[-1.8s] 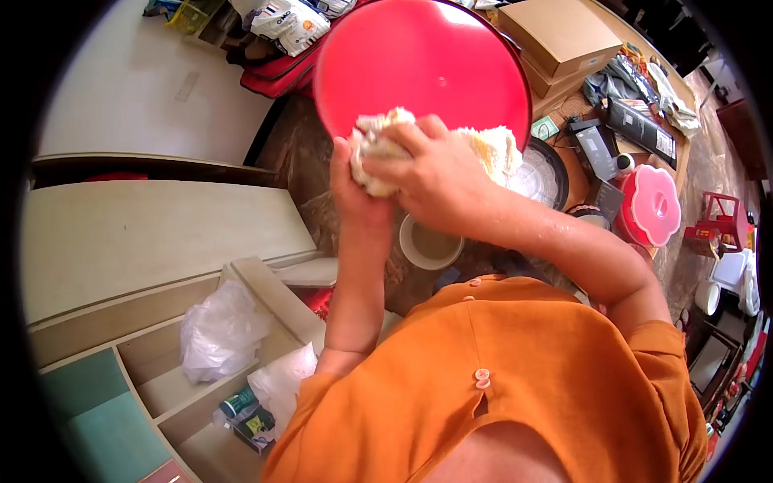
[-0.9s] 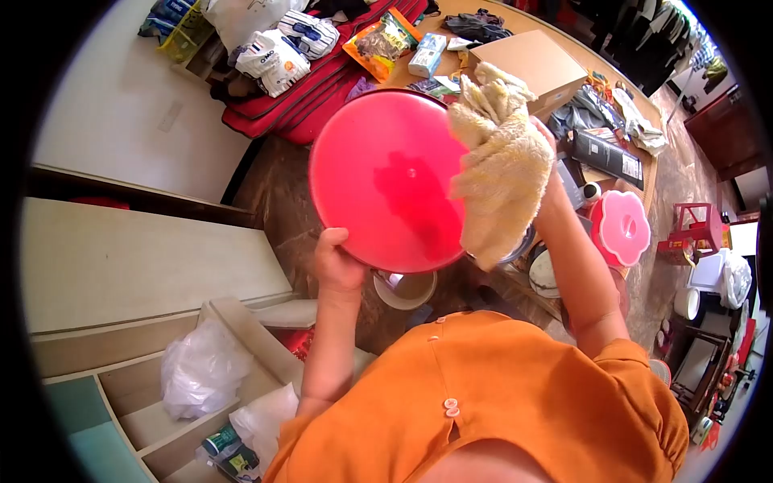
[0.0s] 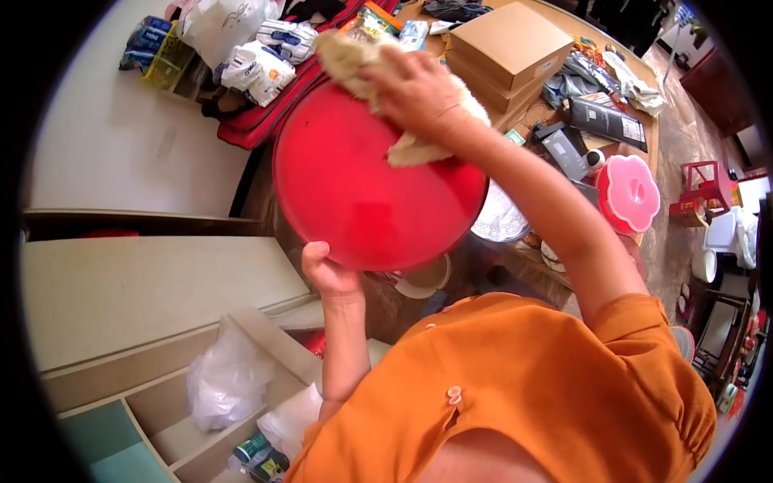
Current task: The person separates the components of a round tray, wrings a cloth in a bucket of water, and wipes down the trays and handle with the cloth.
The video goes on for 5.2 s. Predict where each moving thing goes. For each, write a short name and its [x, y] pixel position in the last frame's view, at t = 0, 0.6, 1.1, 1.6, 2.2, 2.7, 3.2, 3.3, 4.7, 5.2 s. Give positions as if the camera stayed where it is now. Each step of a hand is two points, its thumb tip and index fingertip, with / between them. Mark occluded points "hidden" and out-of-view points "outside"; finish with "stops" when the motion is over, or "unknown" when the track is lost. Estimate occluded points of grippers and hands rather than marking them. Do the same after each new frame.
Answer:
red round tray with handles: [379, 171] [353, 144] [310, 143] [361, 123] [365, 158] [355, 182] [362, 193] [363, 194] [305, 207] [312, 220]
pale yellow cloth: [393, 97] [387, 165] [481, 191] [418, 238] [410, 210] [403, 222] [397, 229] [395, 227] [456, 195] [473, 165]
left hand: [324, 246]/[326, 200] [307, 227]/[306, 183] [274, 206]/[270, 177] [307, 185]/[312, 155] [307, 196]/[343, 172] [353, 220]/[331, 167] [365, 250]/[350, 220] [359, 242]/[346, 218] [305, 233]/[291, 220] [307, 249]/[291, 236]
right hand: [385, 95]/[367, 71] [399, 206]/[390, 197] [491, 146]/[467, 146] [376, 228]/[377, 207] [377, 191]/[377, 178] [376, 218]/[376, 200] [393, 212]/[387, 205] [387, 209]/[388, 202] [482, 150]/[471, 156] [498, 99]/[491, 123]

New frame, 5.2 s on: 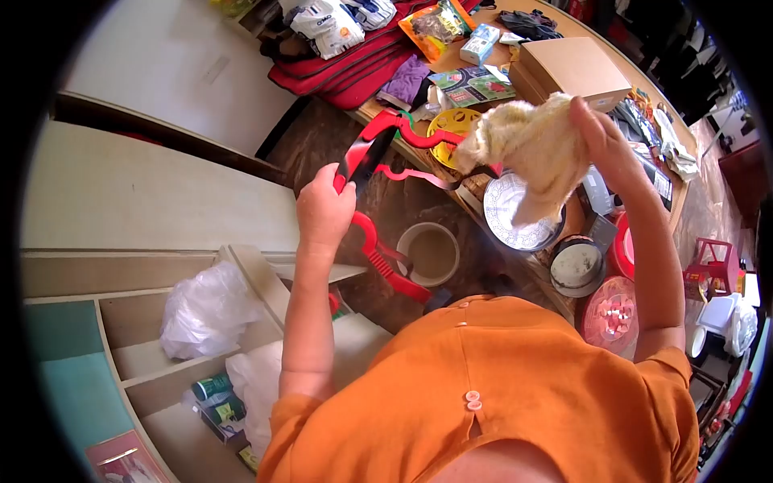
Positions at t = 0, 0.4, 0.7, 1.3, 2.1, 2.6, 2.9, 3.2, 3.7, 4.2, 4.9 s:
red round tray with handles: [365, 157] [363, 161] [366, 162] [375, 153] [393, 158] [388, 154] [373, 174] [376, 167] [379, 155] [370, 161] [357, 155]
pale yellow cloth: [534, 147] [551, 134] [522, 125] [422, 166] [471, 182] [432, 185] [421, 189] [442, 199] [500, 180] [447, 199] [478, 181]
left hand: [351, 182]/[338, 167] [351, 189]/[341, 172] [356, 188]/[346, 171] [370, 185]/[359, 165] [376, 186]/[364, 165] [389, 174]/[379, 134] [371, 143]/[380, 112] [374, 156]/[390, 129] [377, 147]/[392, 134] [366, 154]/[378, 141] [354, 150]/[363, 138]
right hand: [572, 97]/[556, 119] [571, 64]/[555, 82] [575, 42]/[559, 56] [432, 140]/[427, 78] [475, 166]/[490, 139] [434, 175]/[444, 162] [436, 171]/[429, 152] [472, 183]/[449, 155] [551, 107]/[531, 101] [444, 193]/[458, 176] [564, 130]/[533, 123]

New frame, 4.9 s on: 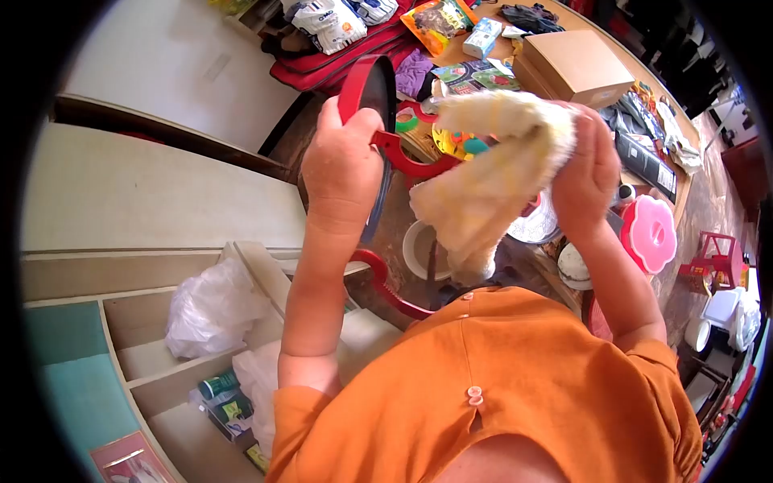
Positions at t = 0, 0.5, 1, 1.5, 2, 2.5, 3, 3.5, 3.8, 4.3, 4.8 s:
red round tray with handles: [368, 145] [363, 146] [361, 152] [386, 206] [406, 183] [393, 203] [402, 192] [418, 202] [434, 188] [421, 169] [420, 186]
pale yellow cloth: [493, 169] [456, 204] [468, 224] [431, 207] [457, 222] [507, 170] [480, 178] [513, 143] [473, 120] [425, 126] [478, 189]
left hand: [366, 139]/[375, 127] [363, 143]/[368, 132] [323, 153]/[336, 141] [392, 159]/[392, 130] [371, 147]/[363, 137] [311, 158]/[312, 151] [268, 166]/[272, 158] [270, 141]/[277, 147] [289, 166]/[243, 131] [376, 89]/[378, 68] [304, 97]/[301, 96]
right hand: [577, 119]/[546, 111] [445, 187]/[467, 170] [464, 209]/[470, 188] [409, 159]/[428, 161] [447, 162]/[465, 156] [508, 120]/[517, 126] [482, 103]/[493, 106] [517, 61]/[497, 86] [474, 39]/[462, 66] [424, 51]/[415, 76] [469, 133]/[469, 140]

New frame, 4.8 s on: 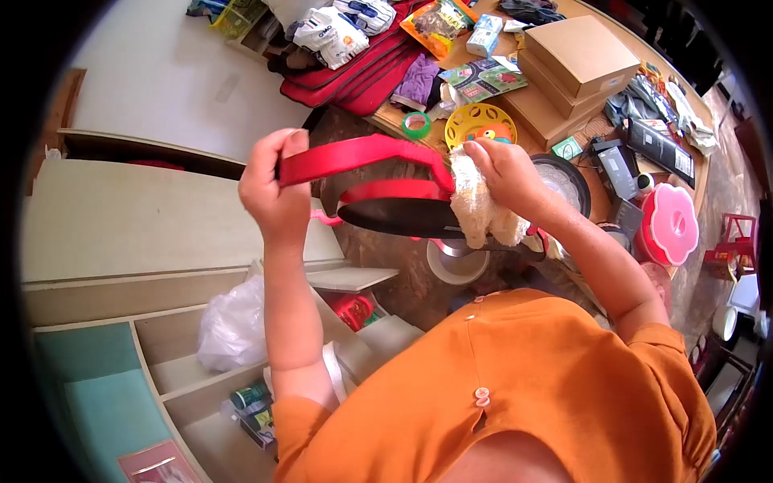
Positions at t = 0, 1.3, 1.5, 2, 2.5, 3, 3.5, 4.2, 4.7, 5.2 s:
red round tray with handles: [417, 210] [409, 201] [400, 213] [399, 188] [397, 192] [405, 212] [389, 212] [387, 225] [405, 203] [404, 200]
pale yellow cloth: [481, 203] [543, 171] [517, 193] [483, 198] [400, 162] [491, 211] [494, 114] [492, 134] [383, 144] [458, 120]
left hand: [296, 138]/[294, 135] [200, 158]/[204, 141] [219, 154]/[223, 134] [240, 200]/[239, 194] [411, 194]/[390, 159] [401, 184]/[383, 183] [388, 181]/[366, 189] [370, 180]/[348, 194] [382, 156]/[364, 118] [345, 160]/[334, 120]
right hand: [467, 148]/[469, 153] [539, 124]/[528, 123] [489, 201]/[499, 169] [443, 174]/[455, 157] [408, 172]/[414, 159] [446, 189]/[470, 176] [500, 99]/[480, 106] [501, 136]/[490, 112] [415, 133]/[402, 119] [459, 116]/[433, 83]

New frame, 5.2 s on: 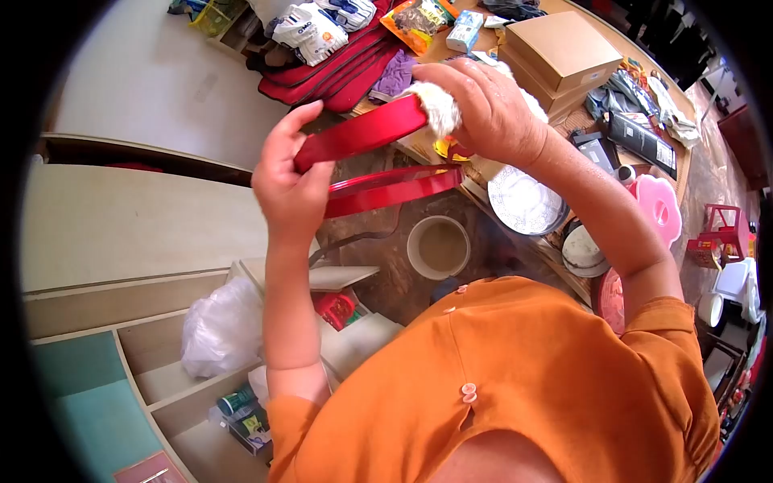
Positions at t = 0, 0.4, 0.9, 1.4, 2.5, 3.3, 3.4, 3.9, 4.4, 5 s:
red round tray with handles: [386, 191] [382, 203] [411, 206] [404, 214] [441, 151] [537, 139] [561, 149] [565, 207] [562, 211] [561, 202]
pale yellow cloth: [442, 109] [504, 122] [506, 97] [472, 121] [565, 140] [700, 228] [703, 237] [706, 263] [699, 244] [634, 156]
left hand: [326, 151]/[314, 110] [295, 181]/[282, 160] [257, 190]/[255, 179] [230, 201]/[225, 196] [269, 135]/[266, 125] [547, 121]/[546, 105] [560, 140]/[562, 125] [580, 206]/[574, 197] [541, 226]/[539, 230] [522, 213]/[516, 218]
right hand: [442, 105]/[417, 71] [497, 105]/[495, 80] [498, 81]/[502, 56] [463, 122]/[464, 104] [600, 105]/[576, 98] [735, 213]/[723, 190] [739, 220]/[727, 198] [747, 240]/[739, 223] [738, 216]/[730, 201] [676, 135]/[660, 123]

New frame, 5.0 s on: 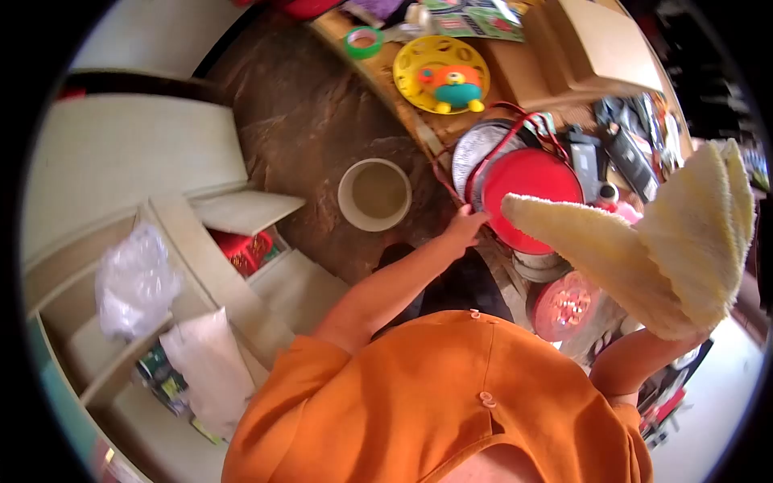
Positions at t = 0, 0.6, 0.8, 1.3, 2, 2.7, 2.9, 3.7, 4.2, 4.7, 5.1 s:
pale yellow cloth: [664, 248] [329, 196] [337, 190] [375, 191] [364, 195] [361, 201] [364, 209] [364, 198] [370, 199] [365, 197] [357, 201]
left hand: [491, 210]/[479, 207] [336, 219]/[349, 210] [349, 216]/[351, 208] [384, 207]/[377, 196] [363, 199]/[365, 194] [355, 190]/[367, 189] [364, 198]/[370, 196] [345, 194]/[363, 194] [356, 194]/[357, 193] [374, 203]/[374, 197] [377, 214]/[377, 210]
right hand: [719, 274]/[710, 242] [343, 152]/[337, 147] [348, 170]/[341, 171] [395, 195]/[395, 192] [379, 212]/[383, 190] [361, 212]/[360, 207] [363, 209]/[358, 204] [364, 179]/[364, 180] [377, 184]/[379, 184] [359, 202]/[354, 201] [350, 207]/[353, 210]

